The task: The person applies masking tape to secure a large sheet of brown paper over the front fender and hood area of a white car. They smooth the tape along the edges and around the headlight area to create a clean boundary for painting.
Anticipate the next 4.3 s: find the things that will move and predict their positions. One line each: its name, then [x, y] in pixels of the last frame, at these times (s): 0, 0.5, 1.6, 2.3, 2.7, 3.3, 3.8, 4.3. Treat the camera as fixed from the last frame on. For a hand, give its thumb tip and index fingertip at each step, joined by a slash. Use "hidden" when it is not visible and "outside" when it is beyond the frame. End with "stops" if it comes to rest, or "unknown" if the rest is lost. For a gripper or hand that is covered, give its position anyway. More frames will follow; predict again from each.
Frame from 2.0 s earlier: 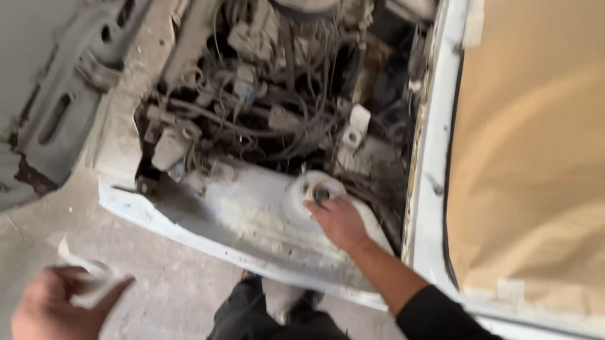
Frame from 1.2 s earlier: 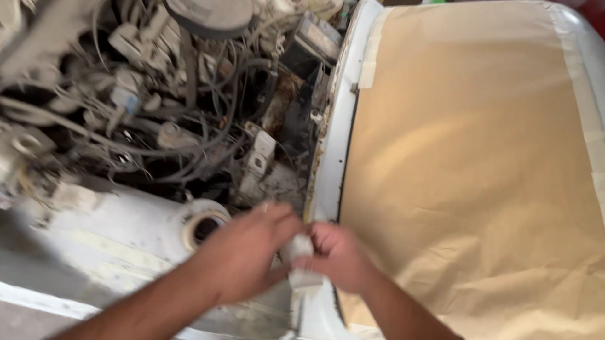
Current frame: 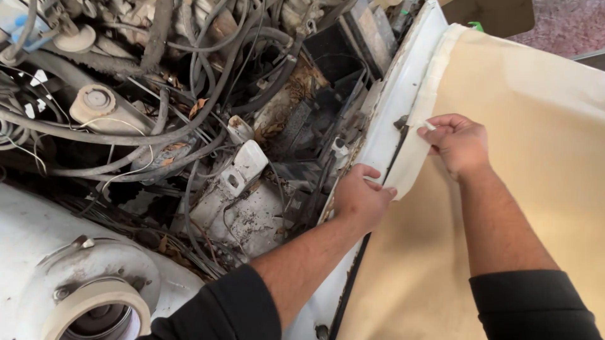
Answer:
strip of masking tape: [408, 162] [416, 165] [428, 187] [424, 169] [418, 166] [415, 167] stops
left hand: [394, 193]/[377, 178] [388, 195]/[374, 181] [406, 230]/[393, 214] [411, 203]/[399, 194] [400, 196]/[384, 191] [392, 194]/[378, 187] [392, 196]/[378, 187] [387, 197]/[376, 183]
right hand: [423, 131]/[428, 127] [447, 134]/[454, 129] [444, 151]/[452, 154] [436, 134]/[445, 127] [427, 128]/[432, 128] [423, 132]/[431, 133] stops

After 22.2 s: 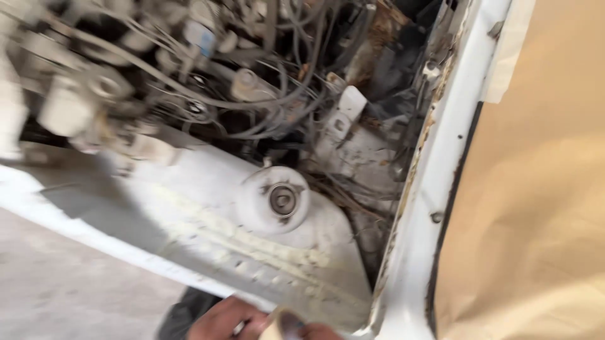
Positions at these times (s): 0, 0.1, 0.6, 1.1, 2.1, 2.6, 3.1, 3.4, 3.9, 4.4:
roll of masking tape: [285, 327] [285, 333] outside outside [312, 305] [286, 271] [277, 262] [248, 328] [271, 218] [280, 211]
strip of masking tape: hidden hidden hidden hidden [271, 310] [231, 296] [209, 285] [169, 333] [124, 296] [335, 268]
left hand: [260, 317]/[255, 319] [269, 314]/[264, 312] [302, 318]/[297, 321] [296, 329]/[289, 327] outside/[246, 321] [185, 326]/[186, 312] [154, 308]/[147, 296] [119, 297]/[90, 292] [151, 304]/[121, 301] [310, 254]/[294, 247]
right hand: outside/[318, 338] outside/[301, 323] outside/[329, 320] outside/[332, 313] outside/[309, 285] [257, 300]/[279, 235] [252, 279]/[263, 258] outside [257, 253]/[259, 212] [362, 270]/[361, 254]

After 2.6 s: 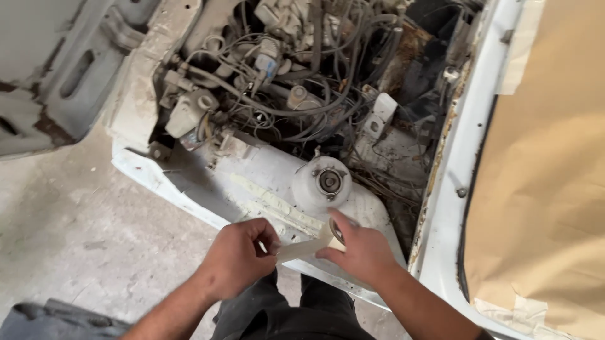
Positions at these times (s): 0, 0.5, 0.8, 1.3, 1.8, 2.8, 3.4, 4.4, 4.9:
roll of masking tape: [338, 235] [331, 230] [315, 259] [324, 198] [332, 193] [346, 183] stops
strip of masking tape: [299, 249] [282, 243] [257, 272] [227, 246] [377, 228] [487, 118] stops
left hand: [271, 261]/[271, 252] [248, 252]/[244, 244] [219, 253]/[201, 248] [244, 253]/[226, 248] [357, 211]/[345, 207] [478, 139]/[464, 140] [485, 138]/[480, 137] [479, 133]/[476, 134] [477, 137]/[474, 144]
right hand: [317, 256]/[331, 211] [312, 244]/[319, 229] [320, 293]/[312, 282] [314, 227]/[315, 195] [400, 236]/[399, 225] [483, 91]/[484, 87] [489, 88]/[488, 82] [488, 89]/[489, 83] [481, 94]/[491, 82]

